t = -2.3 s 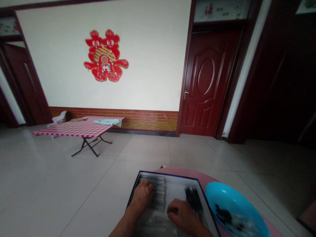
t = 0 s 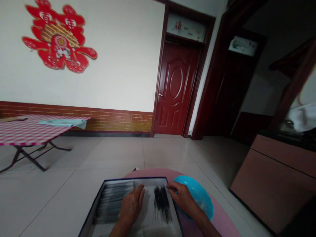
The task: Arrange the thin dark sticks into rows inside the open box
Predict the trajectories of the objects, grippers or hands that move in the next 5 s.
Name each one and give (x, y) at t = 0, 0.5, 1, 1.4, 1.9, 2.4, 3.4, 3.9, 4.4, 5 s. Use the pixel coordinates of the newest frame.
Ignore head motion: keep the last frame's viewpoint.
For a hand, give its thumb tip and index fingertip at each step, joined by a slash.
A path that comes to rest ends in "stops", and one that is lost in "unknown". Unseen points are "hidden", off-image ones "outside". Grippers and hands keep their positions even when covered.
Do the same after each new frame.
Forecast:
thin dark pen refill: hidden hidden hidden (153, 183) (151, 187) (147, 190) hidden hidden hidden hidden
left hand: (142, 191)/(144, 186) (143, 192)/(145, 188) (143, 192)/(146, 188) (143, 194)/(146, 193) (145, 195)/(148, 193) (144, 194)/(146, 197) (142, 193)/(146, 186) stops
right hand: (171, 191)/(166, 191) (158, 195)/(154, 193) unknown

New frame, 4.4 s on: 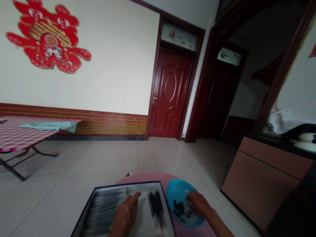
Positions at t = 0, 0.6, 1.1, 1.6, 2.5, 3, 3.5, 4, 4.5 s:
small black pen tip: hidden hidden hidden hidden hidden hidden hidden (155, 182) (143, 192)
clear pen cap: hidden (157, 184) (146, 193) (143, 196) (169, 180) hidden hidden hidden hidden
right hand: (192, 202)/(189, 201) (157, 184)/(156, 181) (148, 192)/(148, 188) (144, 194)/(144, 190) (168, 181)/(167, 177) (183, 198)/(179, 191) (177, 201)/(174, 202) (155, 183)/(153, 181) (145, 194)/(144, 193)

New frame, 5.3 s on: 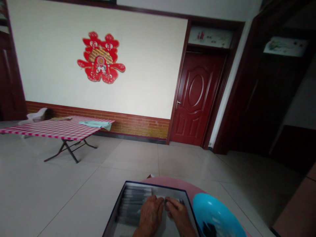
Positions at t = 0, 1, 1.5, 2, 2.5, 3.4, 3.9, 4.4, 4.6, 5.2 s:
clear pen barrel: (163, 200) (166, 204) (166, 206) (165, 206) (165, 205) (165, 206) (159, 195) (154, 192) (156, 192) (162, 200)
left hand: (161, 202)/(164, 202) (163, 204)/(165, 208) (163, 206)/(165, 209) (163, 207)/(165, 211) (163, 208)/(165, 211) (163, 209)/(165, 212) (159, 196)/(160, 202) (156, 197)/(154, 183) (155, 196)/(157, 186) (161, 203)/(163, 199)
right hand: (166, 201)/(163, 199) (169, 200)/(166, 205) (168, 201)/(167, 210) (169, 200)/(166, 213) (168, 201)/(168, 216) (167, 202)/(166, 214) (172, 197)/(169, 211) (159, 210)/(157, 225) (165, 202)/(160, 211) (226, 215)/(219, 214)

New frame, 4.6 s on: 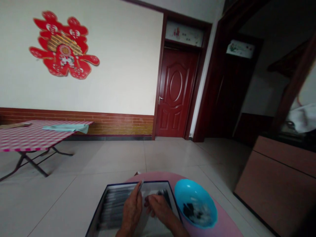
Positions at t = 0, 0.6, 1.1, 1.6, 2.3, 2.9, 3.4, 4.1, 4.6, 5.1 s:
clear pen barrel: (140, 188) (147, 195) (147, 197) hidden hidden (149, 197) (149, 200) (148, 201) (144, 195) hidden
clear pen cap: hidden hidden hidden (162, 184) (154, 192) (153, 194) (151, 196) (150, 198) (148, 194) hidden
left hand: (139, 193)/(141, 183) (145, 198)/(147, 194) (148, 200)/(149, 197) (147, 200)/(149, 191) (147, 201)/(151, 199) (147, 201)/(151, 197) (147, 201)/(150, 208) (147, 203)/(149, 207) (141, 198)/(144, 197) (122, 202)/(126, 202)
right hand: (148, 196)/(145, 206) (201, 193)/(196, 193) (195, 201)/(194, 200) (162, 182)/(161, 180) (155, 191)/(155, 188) (152, 193)/(153, 189) (154, 192)/(151, 191) (153, 194)/(151, 198) (156, 190)/(154, 186) (154, 190)/(151, 190)

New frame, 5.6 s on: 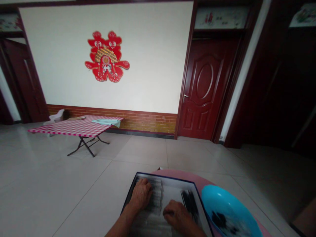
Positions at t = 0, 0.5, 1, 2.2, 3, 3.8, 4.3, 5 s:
clear pen barrel: hidden hidden (165, 193) (166, 185) hidden (148, 203) (173, 191) hidden
thin dark pen refill: hidden hidden hidden hidden (182, 185) (175, 191) hidden hidden
left hand: (150, 190)/(151, 191) (146, 186)/(148, 188) (149, 176)/(152, 180) (166, 190)/(168, 185) (169, 191)/(171, 190) (169, 193)/(172, 199) (171, 194)/(175, 188) (171, 194)/(174, 190)
right hand: (169, 215)/(163, 219) (165, 219)/(160, 221) (171, 202)/(170, 208) unknown

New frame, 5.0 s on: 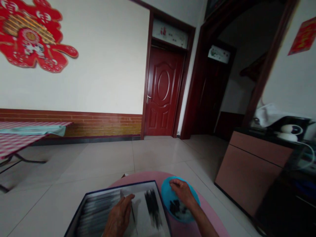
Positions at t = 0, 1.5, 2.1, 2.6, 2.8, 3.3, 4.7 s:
clear pen barrel: hidden hidden hidden (105, 229) (104, 231) (104, 219) (135, 204)
small black pen tip: hidden hidden (136, 192) (134, 196) (134, 198) (133, 198) hidden
left hand: (131, 204)/(134, 196) (132, 202)/(134, 198) (131, 202)/(134, 195) (130, 203)/(135, 201) (130, 204)/(134, 205) (130, 201)/(132, 203) (132, 206)/(134, 209)
right hand: (171, 184)/(167, 185) (169, 189)/(169, 192) (138, 192)/(136, 190) (134, 196)/(133, 196) (133, 198)/(133, 198) (134, 200)/(132, 198) (137, 197)/(135, 207)

